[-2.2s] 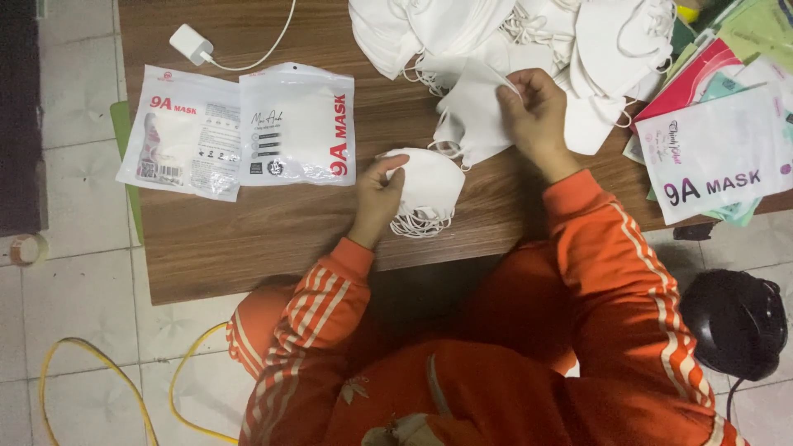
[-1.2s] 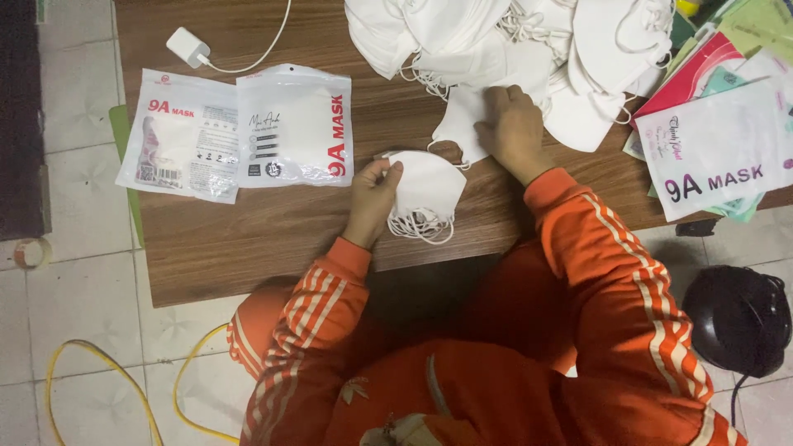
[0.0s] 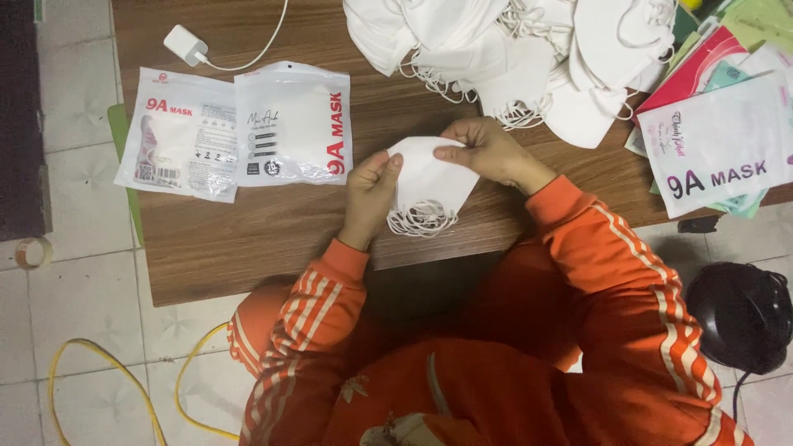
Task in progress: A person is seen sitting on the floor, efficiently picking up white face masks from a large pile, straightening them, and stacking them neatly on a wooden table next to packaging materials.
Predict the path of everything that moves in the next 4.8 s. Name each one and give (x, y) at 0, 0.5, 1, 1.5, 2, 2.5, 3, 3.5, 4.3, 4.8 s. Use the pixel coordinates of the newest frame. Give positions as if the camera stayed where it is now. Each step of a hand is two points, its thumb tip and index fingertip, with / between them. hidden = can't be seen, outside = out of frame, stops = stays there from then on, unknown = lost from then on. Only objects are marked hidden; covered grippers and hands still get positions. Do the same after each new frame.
stack of white face masks: (425, 182) (356, 139) (384, 154) (413, 172) (400, 168) (425, 185) (425, 177) (414, 175) (424, 183) (418, 175)
bundle of white face masks: hidden (415, 193) (470, 129) (497, 108) stops
white face mask: hidden hidden hidden hidden (462, 148) (435, 184) hidden hidden hidden hidden
white face mask: hidden hidden hidden hidden hidden hidden hidden (494, 102) (435, 180) hidden
left hand: (396, 158)/(402, 152) (311, 133)/(317, 132) (336, 136)/(341, 136) (380, 155)/(387, 148) (378, 152)/(387, 148) (400, 161)/(406, 154) (391, 161)/(397, 150) stops
right hand: (436, 155)/(440, 150) (408, 192)/(419, 145) (488, 123)/(498, 90) (508, 107)/(514, 74) (461, 128)/(467, 116) (425, 167)/(430, 157) (492, 101)/(504, 68) (509, 90)/(509, 78) (430, 154)/(433, 145) (465, 114)/(468, 101)

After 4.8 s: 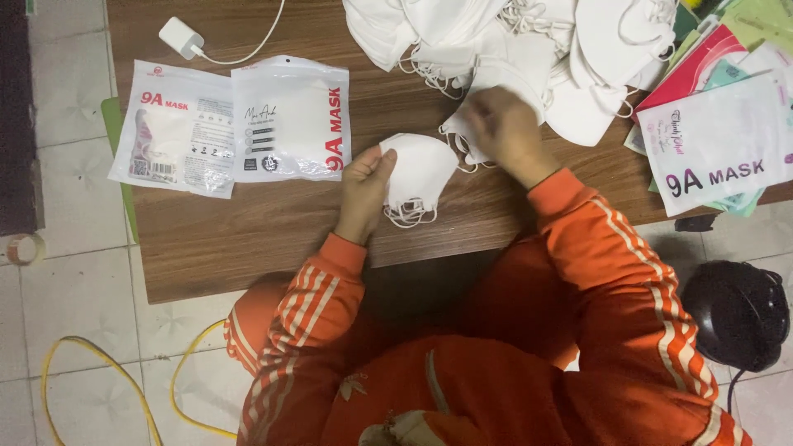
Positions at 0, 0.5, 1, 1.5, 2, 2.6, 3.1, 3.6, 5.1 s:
stack of white face masks: (418, 172) (417, 174) (403, 174) (424, 181) (426, 173) (428, 175) (418, 186) (417, 191) (434, 173)
white face mask: (468, 126) (479, 120) (449, 162) (433, 177) hidden hidden hidden hidden hidden
white face mask: hidden hidden hidden hidden hidden (495, 93) (488, 108) (482, 149) hidden
left hand: (389, 153)/(395, 146) (389, 157)/(396, 146) (386, 151)/(391, 145) (398, 157)/(401, 146) (395, 157)/(397, 144) (395, 158)/(398, 145) (386, 165)/(386, 154) (391, 176)/(396, 166) (403, 153)/(409, 149)
right hand: (465, 112)/(469, 98) (498, 115)/(500, 105) (445, 141)/(451, 128) (421, 159)/(427, 150) (507, 104)/(516, 75) (510, 107)/(516, 69) (502, 101)/(509, 93) (487, 136)/(487, 130) (509, 101)/(518, 88)

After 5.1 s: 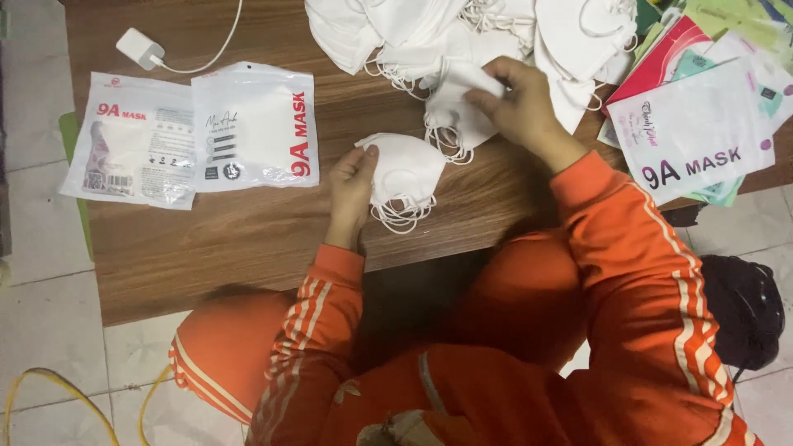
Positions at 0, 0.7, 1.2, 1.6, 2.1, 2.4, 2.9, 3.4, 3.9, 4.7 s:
white face mask: (463, 99) (427, 175) (428, 176) hidden hidden hidden hidden hidden hidden hidden
white face mask: hidden hidden hidden hidden hidden hidden (464, 90) (425, 173) (423, 169) hidden
left hand: (372, 152)/(378, 149) (385, 148)/(394, 149) (393, 148)/(398, 145) (381, 151)/(387, 143) (387, 152)/(390, 146) (387, 153)/(390, 147) (387, 152)/(390, 147) (377, 147)/(384, 145) (375, 143)/(388, 144) (387, 151)/(389, 143)
right hand: (471, 97)/(478, 83) (418, 170)/(421, 149) (412, 173)/(414, 151) (452, 109)/(455, 89) (482, 105)/(482, 67) (481, 107)/(484, 59) (486, 83)/(486, 76) (428, 167)/(415, 140) (416, 150)/(416, 130) (457, 100)/(454, 89)

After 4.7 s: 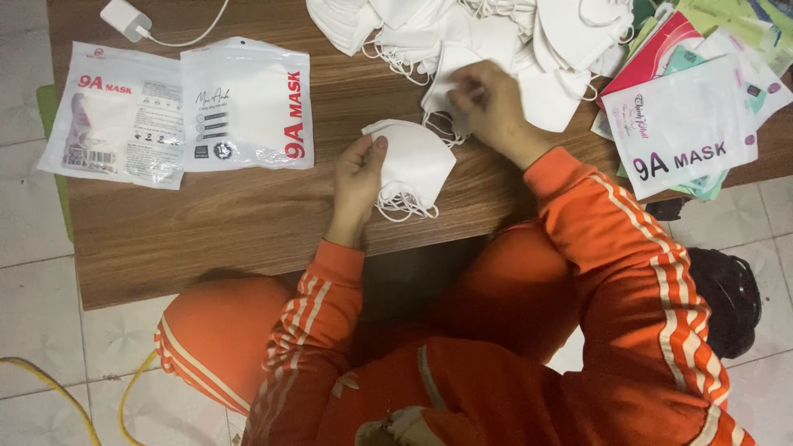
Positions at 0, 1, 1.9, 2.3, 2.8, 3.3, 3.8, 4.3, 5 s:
white face mask: hidden hidden (455, 78) (455, 78) (456, 90) (436, 142) (423, 159) hidden hidden
white face mask: hidden hidden hidden hidden hidden hidden (469, 77) (460, 86) (433, 137)
left hand: (382, 143)/(383, 136) (382, 144)/(383, 136) (381, 138)/(385, 135) (383, 144)/(384, 136) (383, 142)/(387, 135) (383, 143)/(386, 133) (393, 141)/(394, 134) (392, 155)/(385, 117) (389, 152)/(396, 137)
right hand: (454, 95)/(452, 83) (472, 77)/(472, 71) (437, 112)/(438, 104) (478, 98)/(484, 56) (489, 75)/(486, 62) (454, 108)/(448, 112) (433, 130)/(429, 135) (482, 95)/(489, 60) (450, 134)/(438, 104)

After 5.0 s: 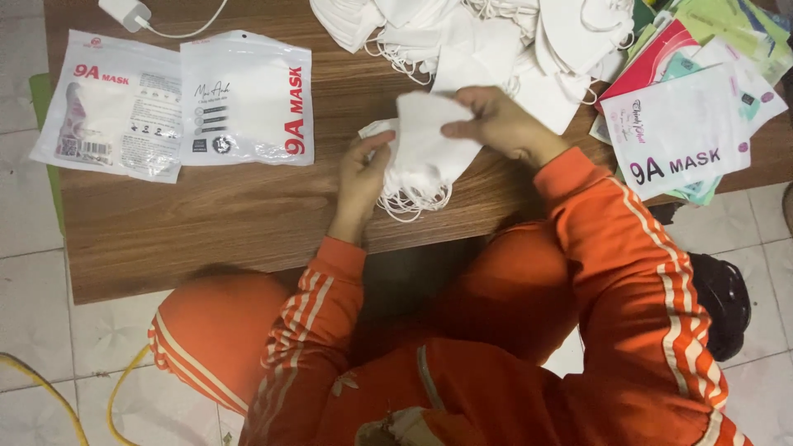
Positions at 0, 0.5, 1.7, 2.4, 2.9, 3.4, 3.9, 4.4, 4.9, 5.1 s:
stack of white face masks: (409, 171) (418, 161) (415, 154) (388, 147) (387, 146) (389, 147) (401, 153) (397, 166) (404, 148) (405, 149)
white face mask: (432, 136) (421, 153) hidden hidden hidden hidden hidden hidden hidden hidden
white face mask: (468, 68) (468, 68) (415, 144) hidden hidden hidden hidden hidden hidden hidden
small bunch of white face masks: hidden hidden (477, 55) (476, 60) (486, 77) (447, 56) stops
white face mask: hidden hidden hidden hidden hidden hidden (459, 56) (428, 112) (406, 140) (407, 141)
left hand: (387, 150)/(394, 136) (390, 144)/(391, 143) (371, 134)/(381, 122) (335, 125)/(347, 116) (331, 126)/(344, 116) (333, 127)/(347, 116) (358, 130)/(366, 122) (363, 134)/(372, 125) stops
right hand: (449, 134)/(437, 104) (460, 101)/(467, 76) (426, 124)/(424, 113) (488, 67)/(517, 34) (506, 72)/(513, 51) (484, 74)/(507, 37) (487, 72)/(496, 44) (456, 91)/(451, 86) (427, 125)/(425, 120) (426, 121)/(427, 120)

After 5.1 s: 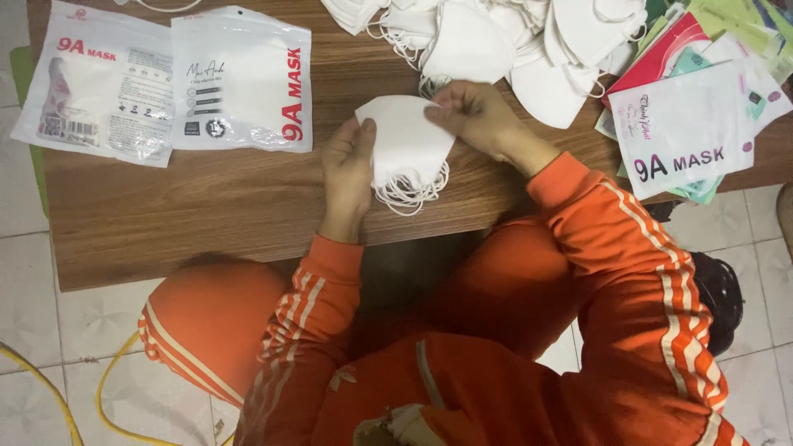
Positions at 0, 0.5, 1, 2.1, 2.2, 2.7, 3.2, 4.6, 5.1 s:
stack of white face masks: (408, 144) (416, 146) (407, 151) (421, 149) stops
white face mask: hidden (466, 49) (451, 64) (425, 144) hidden hidden hidden hidden hidden
white face mask: hidden hidden hidden hidden hidden (466, 46) (463, 50) (427, 143) hidden
left hand: (368, 126)/(374, 114) (374, 128)/(380, 116) (371, 130)/(376, 115) (384, 133)/(386, 118) (388, 136)/(390, 123) (388, 141)/(389, 127) (391, 141)/(391, 128) (387, 136)/(389, 118) (391, 139)/(395, 126)
right hand: (430, 115)/(431, 114) (486, 73)/(503, 37) (485, 66)/(482, 56) (477, 68)/(503, 20) (476, 70)/(498, 28) (492, 58)/(501, 29) (493, 58)/(493, 24) (466, 74)/(469, 54) (486, 67)/(497, 32)

